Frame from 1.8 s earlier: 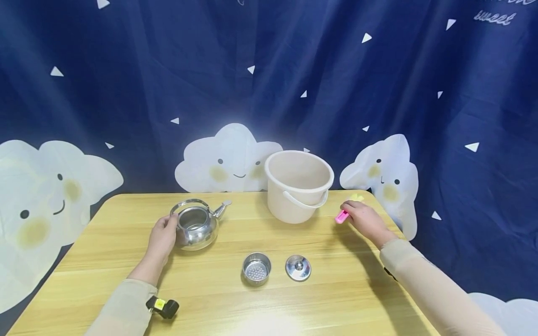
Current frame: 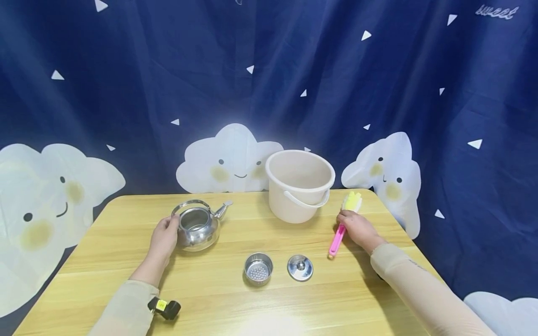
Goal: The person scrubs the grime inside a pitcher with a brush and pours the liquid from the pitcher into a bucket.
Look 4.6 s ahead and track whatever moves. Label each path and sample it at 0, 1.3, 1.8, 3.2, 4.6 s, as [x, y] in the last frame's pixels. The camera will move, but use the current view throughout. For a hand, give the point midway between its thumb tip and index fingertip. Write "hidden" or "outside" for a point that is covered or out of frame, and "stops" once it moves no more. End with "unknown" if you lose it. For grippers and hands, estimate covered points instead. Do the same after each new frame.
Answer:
right hand: [337, 225] [340, 224] [343, 222] [303, 226] [243, 215]

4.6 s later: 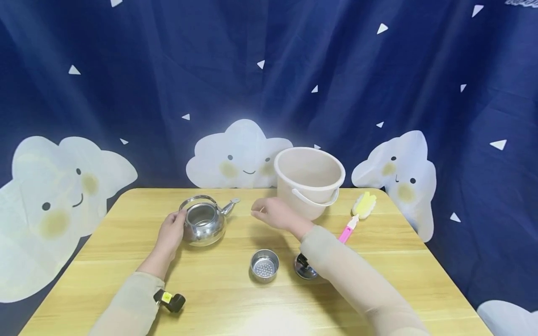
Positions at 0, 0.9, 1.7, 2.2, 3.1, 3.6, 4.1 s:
stainless steel teapot: [203, 224] [203, 224] [206, 225] [209, 225] [210, 227] [214, 230] [218, 230]
metal tea strainer: [265, 265] [265, 265] [258, 266] stops
left hand: [180, 211] [181, 212] [183, 212] [185, 211] [187, 216] [192, 216] [200, 217]
right hand: [250, 212] [233, 214] [224, 215] [224, 216] [226, 218] [229, 221] [235, 221]

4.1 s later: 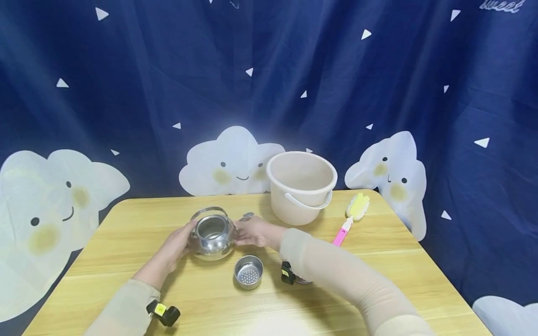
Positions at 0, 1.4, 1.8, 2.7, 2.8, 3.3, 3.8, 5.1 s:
stainless steel teapot: [213, 237] [233, 198] [246, 178] [278, 154] [280, 153] [288, 152] [293, 156] [299, 162]
left hand: [194, 224] [213, 180] [226, 163] [260, 141] [263, 141] [273, 142] [278, 147] [282, 154]
right hand: [229, 228] [253, 189] [268, 168] [297, 144] [300, 143] [307, 140] [312, 145] [317, 152]

